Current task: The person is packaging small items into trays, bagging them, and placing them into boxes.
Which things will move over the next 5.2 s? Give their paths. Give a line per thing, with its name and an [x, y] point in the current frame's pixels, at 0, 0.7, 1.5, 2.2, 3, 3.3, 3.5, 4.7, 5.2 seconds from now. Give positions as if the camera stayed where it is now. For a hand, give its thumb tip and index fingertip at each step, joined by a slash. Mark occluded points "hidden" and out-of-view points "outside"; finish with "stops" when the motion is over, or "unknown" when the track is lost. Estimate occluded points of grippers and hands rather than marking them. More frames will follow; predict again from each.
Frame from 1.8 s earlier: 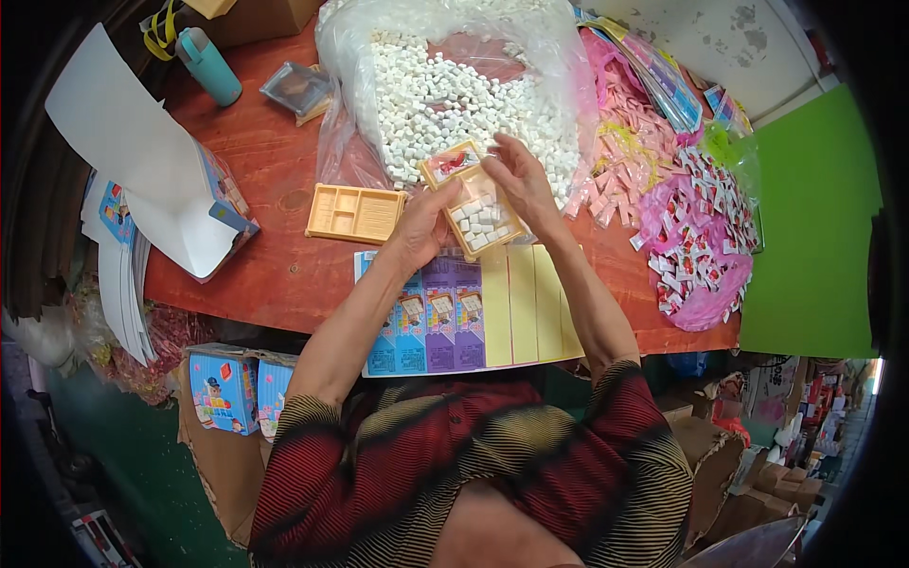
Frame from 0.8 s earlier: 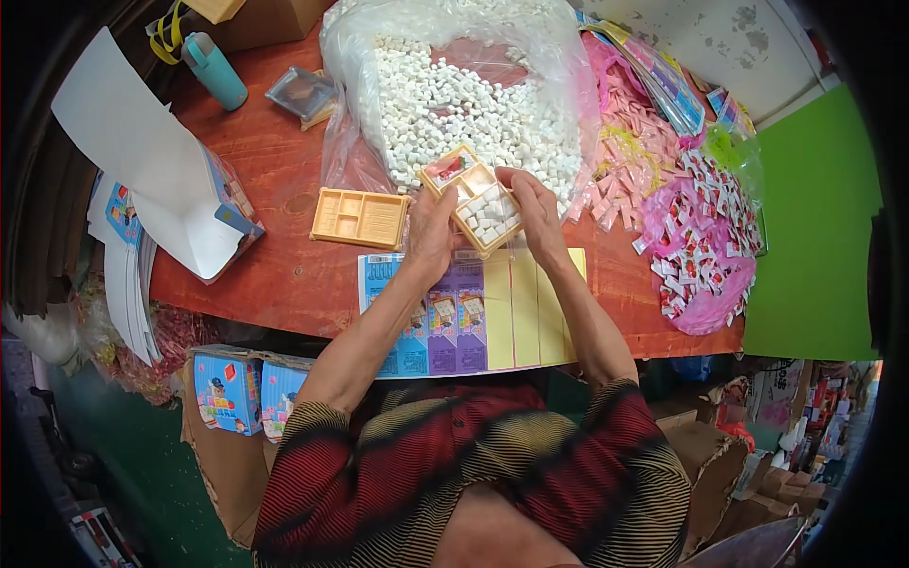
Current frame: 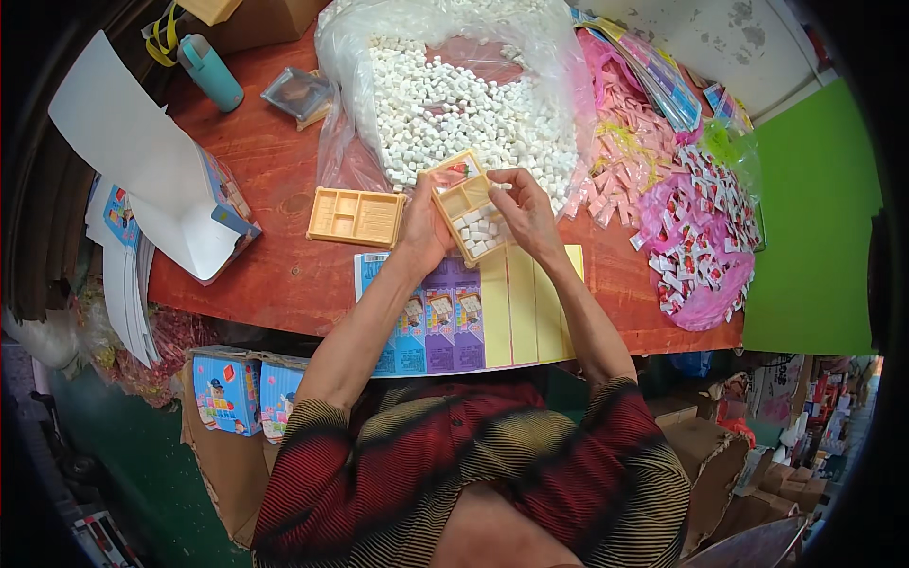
yellow compartment candy tray: [467, 207] [473, 215] [420, 279] [423, 277] [423, 255] [442, 233] [445, 227] [403, 219] [412, 217]
purple sticker label: [467, 311] [467, 311] [467, 311] [467, 311] [467, 311] [467, 311] [467, 311] [484, 278] [485, 293]
yellow sticker backing sheet: [474, 310] [474, 310] [479, 317] [480, 329] [504, 278] stops
left hand: [428, 172]/[467, 167] [460, 187]/[476, 179] [403, 268]/[404, 245] [408, 272]/[413, 243] [402, 246]/[405, 213] [438, 223]/[438, 197] [433, 222]/[433, 197] [385, 212]/[378, 191] [401, 210]/[395, 190]
right hand: [494, 194]/[494, 184] [497, 191]/[501, 171] [486, 282]/[489, 249] [493, 275]/[498, 248] [531, 274]/[539, 263] [548, 212]/[541, 199] [524, 169]/[511, 158] [489, 234]/[485, 223] [498, 279]/[495, 272]

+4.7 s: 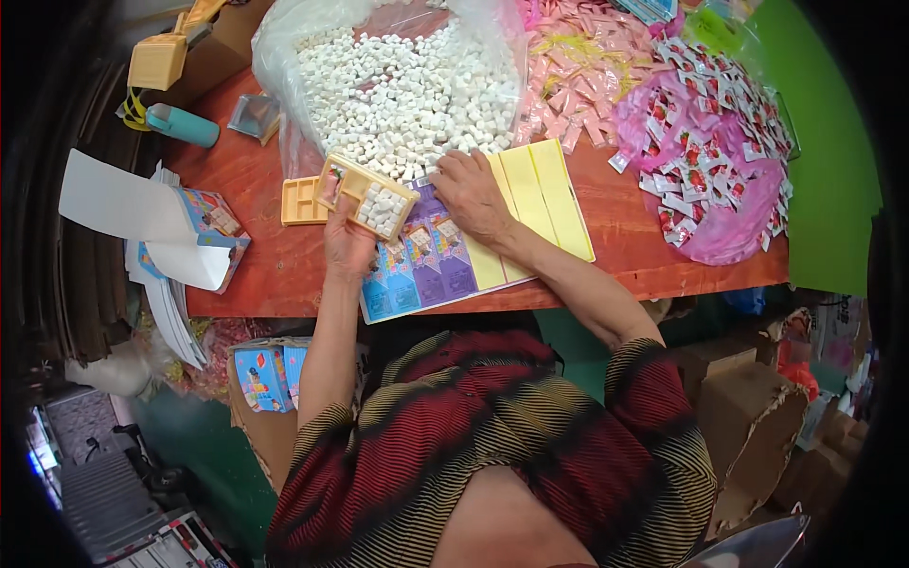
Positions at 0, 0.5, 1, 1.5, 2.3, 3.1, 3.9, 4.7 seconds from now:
yellow compartment candy tray: [366, 197] [375, 193] [389, 189] [421, 189] [418, 196] [416, 186] [391, 187] [395, 241]
purple sticker label: [449, 237] [447, 252] [562, 246] [387, 184] [404, 192] [405, 184] [386, 203] hidden
left hand: [343, 197]/[340, 178] [356, 191]/[354, 173] [371, 185]/[367, 168] [378, 172]/[398, 156] [369, 191]/[389, 169] [392, 202]/[376, 197] [378, 216]/[382, 199] [368, 269]/[364, 253]
right hand: [448, 191]/[440, 181] [458, 235]/[453, 229] [612, 228]/[610, 223] [432, 146]/[442, 134] [422, 175]/[440, 160] [423, 180]/[428, 168] [407, 209]/[409, 185] [398, 263]/[385, 238]

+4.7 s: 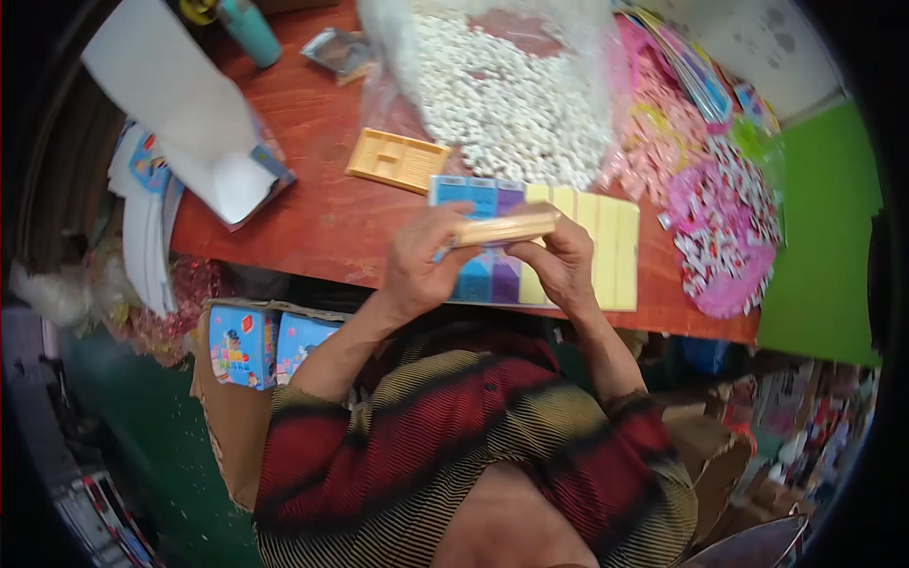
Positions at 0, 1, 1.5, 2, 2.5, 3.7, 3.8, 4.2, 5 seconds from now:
yellow compartment candy tray: [503, 229] [315, 152] stops
yellow compartment candy tray: [399, 159] [404, 157] [399, 160] [399, 160] [424, 135] [470, 115] [460, 115] [512, 170] [504, 184]
handful of white candies: hidden hidden hidden hidden hidden [519, 105] [519, 121] [520, 189] [511, 205]
left hand: [471, 247]/[481, 229] [359, 199]/[360, 190] [366, 188]/[376, 187] [364, 186]/[374, 188] [417, 133]/[409, 123] [461, 111]/[468, 103] [459, 110]/[468, 104] [498, 157]/[505, 149] [495, 177]/[502, 168]
right hand: [511, 250]/[511, 222] [416, 185]/[424, 179] [419, 185]/[423, 183] [418, 189]/[423, 187] [485, 125]/[490, 104] [508, 99]/[509, 95] [483, 111]/[485, 99] [611, 201]/[621, 195] [656, 216]/[667, 217]

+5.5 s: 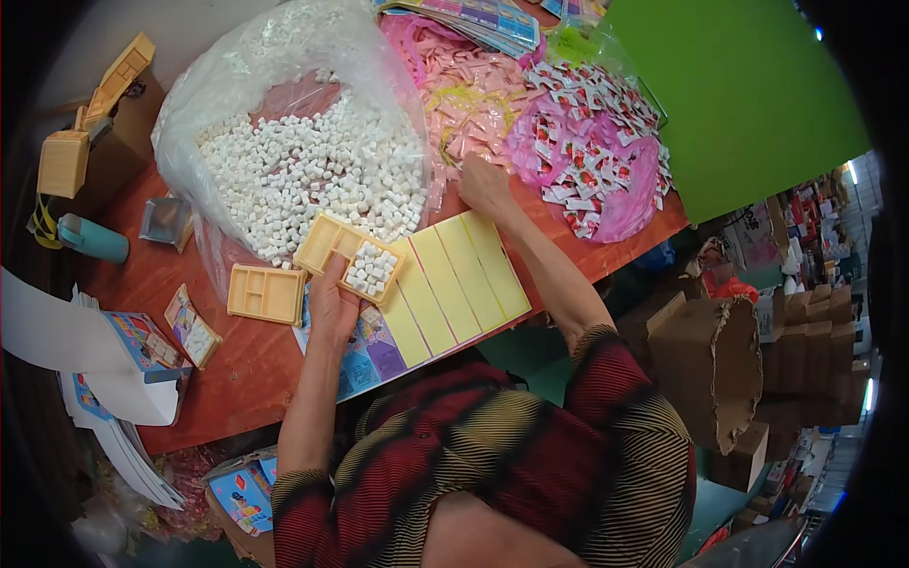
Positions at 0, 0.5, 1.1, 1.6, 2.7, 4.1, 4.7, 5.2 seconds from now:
yellow compartment candy tray: [348, 261] [349, 262] [369, 256] [356, 258] [322, 261] [308, 262] [303, 269] [300, 252]
clear plastic tray lid: hidden hidden hidden hidden [287, 106] [319, 169] [323, 220] [301, 179]
handful of white candies: [366, 274] [363, 277] [384, 273] [371, 278] [338, 282] [325, 282] [323, 282] [321, 257]
small red and white sachet: hidden hidden [345, 212] hidden [302, 235] [283, 238] [275, 247] [269, 237]
right hand: [467, 175]/[474, 171] [457, 147]/[457, 141] [347, 224]/[334, 211] [344, 230]/[326, 220] [294, 118]/[281, 97] [335, 146]/[322, 128] [335, 198]/[328, 185] [325, 182]/[327, 177]

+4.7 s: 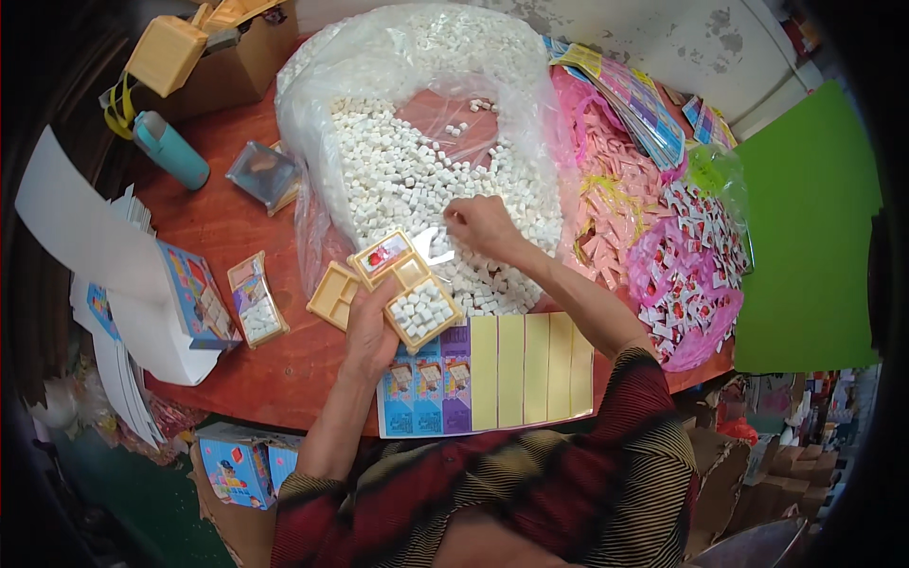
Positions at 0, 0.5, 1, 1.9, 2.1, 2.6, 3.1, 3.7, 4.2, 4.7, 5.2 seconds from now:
yellow compartment candy tray: [405, 290] [403, 269] [411, 271] [417, 373] [418, 371] [406, 330] [406, 329] [404, 325] [410, 302] [414, 302] [438, 312]
purple sticker label: [456, 376] [456, 376] [456, 376] [456, 376] [456, 376] [456, 376] [456, 376] [466, 386] [470, 391] [526, 394] [452, 319]
clear plastic tray lid: [433, 244] [432, 197] [411, 271] [417, 373] [418, 371] [406, 330] [406, 329] [404, 325] [410, 302] [414, 302] [441, 318]
handful of white candies: [420, 311] [423, 283] [426, 324] [432, 397] [433, 396] [405, 360] [413, 351] [414, 346] [425, 330] [428, 322] [453, 339]
small red and white sachet: [384, 256] [377, 240] [393, 251] [401, 346] [400, 345] [408, 298] [396, 291] [388, 291] [395, 268] [395, 270] [416, 278]
left hand: [396, 277]/[400, 257] [388, 254]/[395, 238] [395, 267]/[417, 257] [420, 373]/[411, 345] [421, 372]/[410, 343] [414, 331]/[414, 306] [410, 320]/[410, 297] [407, 319]/[400, 292] [412, 305]/[401, 279] [417, 298]/[405, 281] [423, 305]/[428, 283]
right hand: [454, 229]/[451, 212] [456, 212]/[458, 207] [422, 307]/[421, 290] [476, 347]/[479, 315] [472, 337]/[474, 306] [484, 312]/[484, 308] [482, 334]/[475, 313] [479, 329]/[479, 326] [487, 368]/[478, 365] [604, 343]/[609, 339] [504, 267]/[510, 253]

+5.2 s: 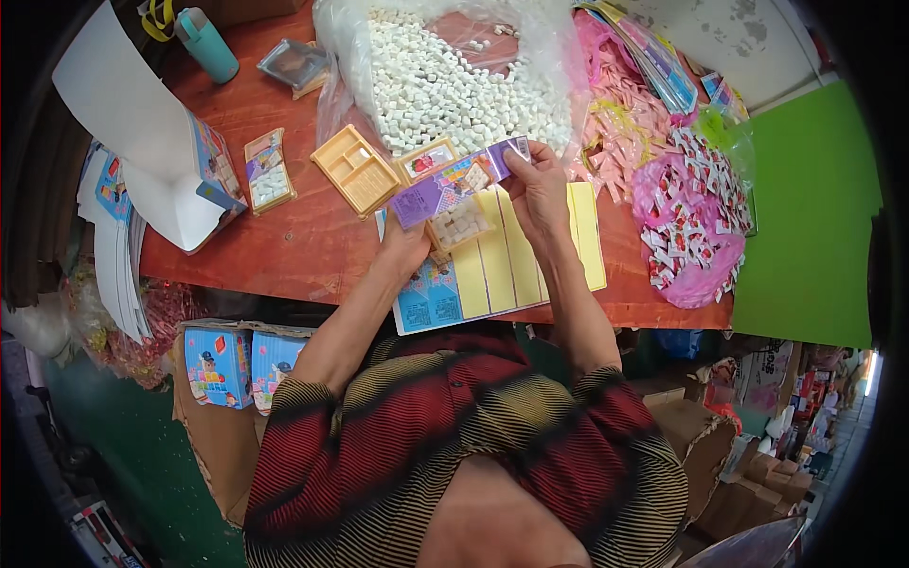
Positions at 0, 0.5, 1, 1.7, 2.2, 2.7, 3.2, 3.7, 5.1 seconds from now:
yellow compartment candy tray: [445, 197] [450, 198] [468, 208] [470, 181] [438, 178] [457, 234] [412, 218] [250, 167] [273, 152]
empty yellow compartment tray: [357, 170] [357, 170] [357, 170] [357, 170] [357, 170] [357, 170] [357, 170] [360, 166] [376, 148]
purple sticker label: [460, 180] [447, 193] [460, 204] [472, 183] [442, 178] [433, 217] [408, 244] [243, 158] [265, 148]
clear plastic tray lid: [447, 203] [453, 203] [469, 214] [470, 181] [438, 178] [425, 202] [413, 226] [250, 167] [273, 152]
handful of white candies: [457, 226] [466, 228] [483, 240] [471, 221] [450, 213] [374, 196] [315, 185] [272, 179] [291, 156]
small red and white sachet: [428, 162] [432, 162] [457, 171] [466, 149] [429, 153] [419, 189] [410, 225] [230, 148] [249, 143]
open blue and white display box: [187, 189] [187, 189] [187, 189] [187, 189] [187, 189] [187, 189] [187, 189] [181, 190] [169, 199]
left hand: [432, 185]/[438, 171] [434, 188]/[441, 172] [471, 215]/[463, 188] [456, 197]/[437, 181] [436, 189]/[444, 178] [426, 231]/[431, 203] [406, 238]/[405, 224] [251, 163]/[225, 167] [381, 158]/[384, 157]
right hand: [514, 153]/[520, 144] [485, 172]/[510, 152] [494, 192]/[480, 193] [490, 189]/[487, 182] [503, 190]/[509, 180] [468, 243]/[464, 225] [429, 239]/[418, 224] [357, 198]/[368, 196] [394, 168]/[393, 179]

